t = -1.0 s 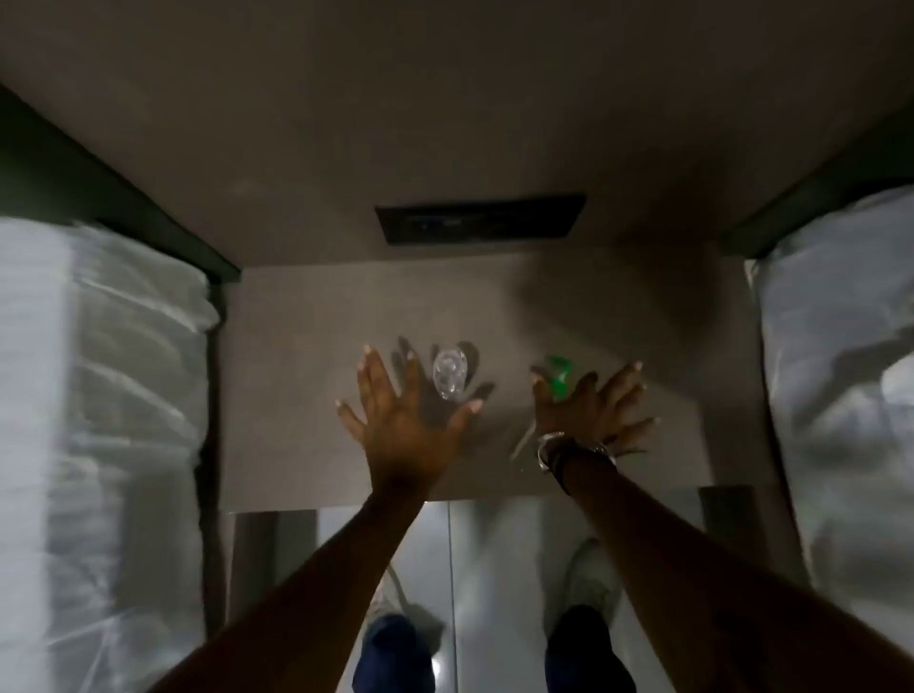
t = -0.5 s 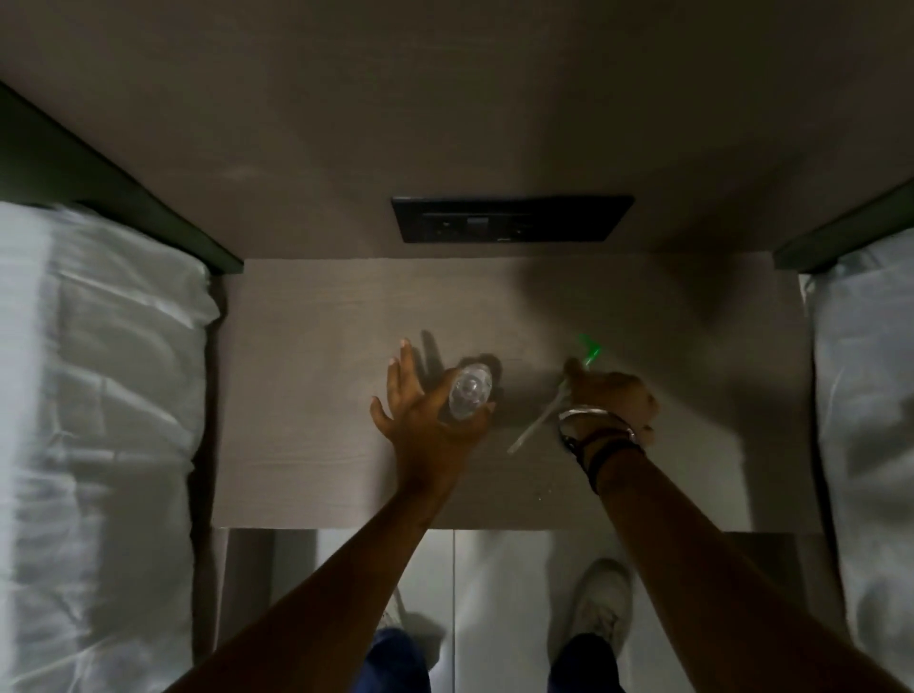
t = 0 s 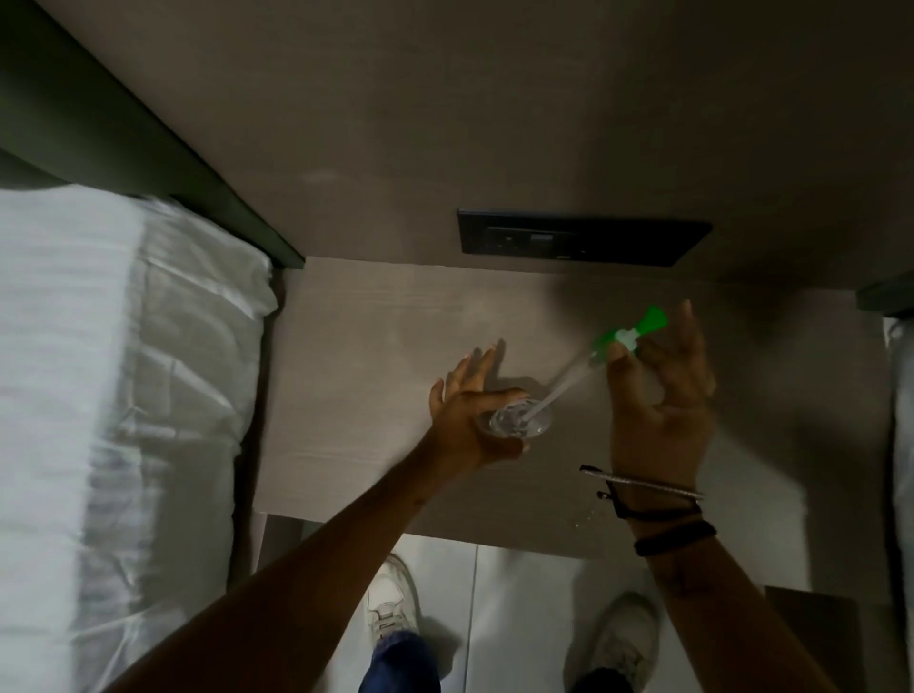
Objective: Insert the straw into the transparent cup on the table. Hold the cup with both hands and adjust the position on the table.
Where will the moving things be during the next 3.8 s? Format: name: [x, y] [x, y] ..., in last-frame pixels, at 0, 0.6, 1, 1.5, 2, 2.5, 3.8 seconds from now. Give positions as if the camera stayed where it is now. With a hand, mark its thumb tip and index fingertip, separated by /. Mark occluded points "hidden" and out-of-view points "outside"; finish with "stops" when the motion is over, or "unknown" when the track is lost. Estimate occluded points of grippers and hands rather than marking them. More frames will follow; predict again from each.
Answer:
green pump cap with clear straw: [611, 346] [525, 423] [522, 414] [530, 410] [534, 413] [532, 424] [522, 415]
right hand: [616, 348]/[625, 331] [516, 433]/[536, 422] [504, 429]/[525, 405] [486, 440]/[523, 379] [508, 429]/[539, 376] [508, 434]/[522, 393] [543, 431]/[528, 405]

